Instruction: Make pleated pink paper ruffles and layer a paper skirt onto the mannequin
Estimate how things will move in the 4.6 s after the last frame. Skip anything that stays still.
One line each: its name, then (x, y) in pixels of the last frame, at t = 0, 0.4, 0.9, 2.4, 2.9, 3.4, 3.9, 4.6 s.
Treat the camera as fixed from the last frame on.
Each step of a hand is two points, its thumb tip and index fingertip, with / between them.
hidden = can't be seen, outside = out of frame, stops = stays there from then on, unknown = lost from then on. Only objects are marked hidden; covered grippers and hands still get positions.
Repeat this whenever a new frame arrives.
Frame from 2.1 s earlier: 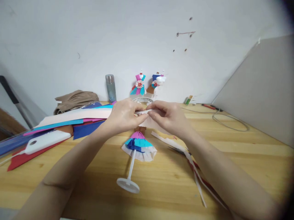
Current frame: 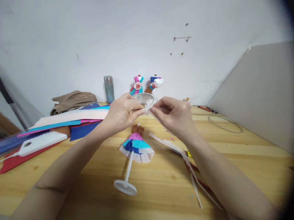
pale pink crepe paper ruffle: (147, 112) (160, 125) (147, 123) (149, 124) (149, 124) (145, 122) (145, 126) (143, 127)
thin white tape roll: (142, 101) (144, 101) (142, 105) (140, 101) (140, 101) (140, 102) (141, 109) (140, 109)
left hand: (145, 110)/(142, 115) (144, 111)/(143, 117) (143, 113)/(142, 118) (145, 109)/(140, 117) (145, 109)/(140, 115) (144, 112)/(136, 119) (141, 117)/(138, 120) (141, 117)/(138, 122)
right hand: (152, 108)/(157, 114) (152, 110)/(150, 108) (147, 113)/(147, 115) (146, 112)/(148, 116) (146, 110)/(154, 116) (144, 110)/(157, 116) (142, 116)/(145, 115) (141, 117)/(145, 118)

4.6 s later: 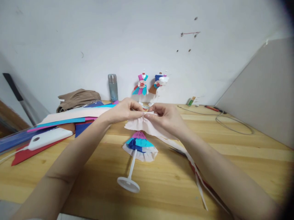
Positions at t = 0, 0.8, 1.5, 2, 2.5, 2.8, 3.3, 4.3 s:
pale pink crepe paper ruffle: (147, 125) (150, 121) (149, 119) stops
thin white tape roll: (144, 108) (141, 100) (139, 99) (140, 100) stops
left hand: (146, 115)/(142, 120) (140, 107)/(140, 112) (141, 107)/(140, 112) (141, 107)/(141, 111) (144, 108)/(142, 113) (144, 108)/(143, 113) (146, 108)/(144, 113) (145, 106)/(143, 110)
right hand: (145, 115)/(149, 116) (149, 111)/(151, 114) (153, 111)/(155, 114) (149, 112)/(151, 116) (154, 110)/(156, 113) (151, 110)/(153, 115) stops

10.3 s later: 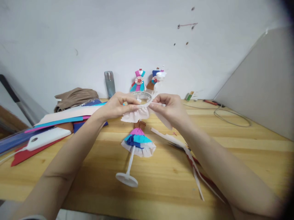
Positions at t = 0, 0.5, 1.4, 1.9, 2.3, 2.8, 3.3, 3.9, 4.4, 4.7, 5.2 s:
pale pink crepe paper ruffle: (142, 114) (145, 113) (144, 115) (145, 117) (146, 117) (144, 119) (144, 117) (145, 118) (143, 123) (147, 123) (147, 122)
thin white tape roll: (141, 99) (142, 99) (142, 103) (142, 107) (142, 107) (140, 108) (141, 104) (142, 105) (143, 109) (145, 109) (145, 107)
left hand: (142, 108)/(140, 109) (144, 108)/(140, 108) (139, 109)/(138, 109) (136, 110)/(133, 116) (127, 93)/(132, 115) (132, 111)/(128, 115) (133, 109)/(133, 111) (133, 110)/(134, 112) (133, 116)/(133, 117) (136, 117)/(137, 117) (132, 110)/(139, 107)
right hand: (149, 104)/(154, 107) (150, 104)/(156, 107) (152, 107)/(157, 110) (152, 108)/(159, 111) (153, 107)/(158, 110) (152, 112)/(156, 114) (150, 113)/(154, 115) (150, 111)/(156, 111) (150, 117)/(149, 106) (152, 117)/(151, 110) (151, 115)/(152, 110)

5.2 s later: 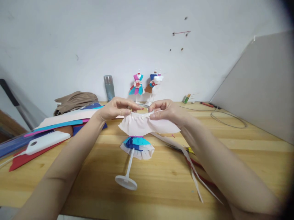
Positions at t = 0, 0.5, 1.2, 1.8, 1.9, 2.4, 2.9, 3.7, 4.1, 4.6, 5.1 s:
pale pink crepe paper ruffle: (145, 125) (148, 125) (138, 121) (145, 124) (145, 124) (147, 127) (147, 127) (149, 123) (152, 126) (153, 129) hidden
thin white tape roll: (143, 111) (141, 106) (139, 98) (141, 102) (141, 102) (141, 103) (140, 105) (137, 99) (137, 97) (137, 98) hidden
right hand: (149, 118)/(150, 113) (145, 117)/(146, 116) (137, 124)/(136, 127) (147, 114)/(147, 113) (147, 115)/(148, 115) (150, 118)/(152, 119) (150, 118)/(151, 119) (146, 111)/(150, 115) (147, 110)/(148, 114) (145, 112)/(147, 116) (157, 109)/(161, 111)

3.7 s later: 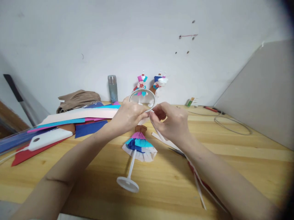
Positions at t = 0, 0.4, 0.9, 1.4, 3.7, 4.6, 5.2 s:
pale pink crepe paper ruffle: (153, 125) (156, 128) (158, 132) hidden (157, 153) (154, 127) (146, 128)
thin white tape roll: (142, 100) (142, 98) (142, 99) hidden (165, 128) (152, 109) (148, 108)
red and yellow handled scissors: (192, 165) (192, 165) (192, 165) (192, 165) (195, 157) (187, 165) (188, 162)
right hand: (151, 112)/(155, 117) (152, 112)/(153, 116) (150, 114)/(152, 117) (162, 111)/(165, 114) (190, 152)/(173, 149) (189, 160)/(181, 157) unknown

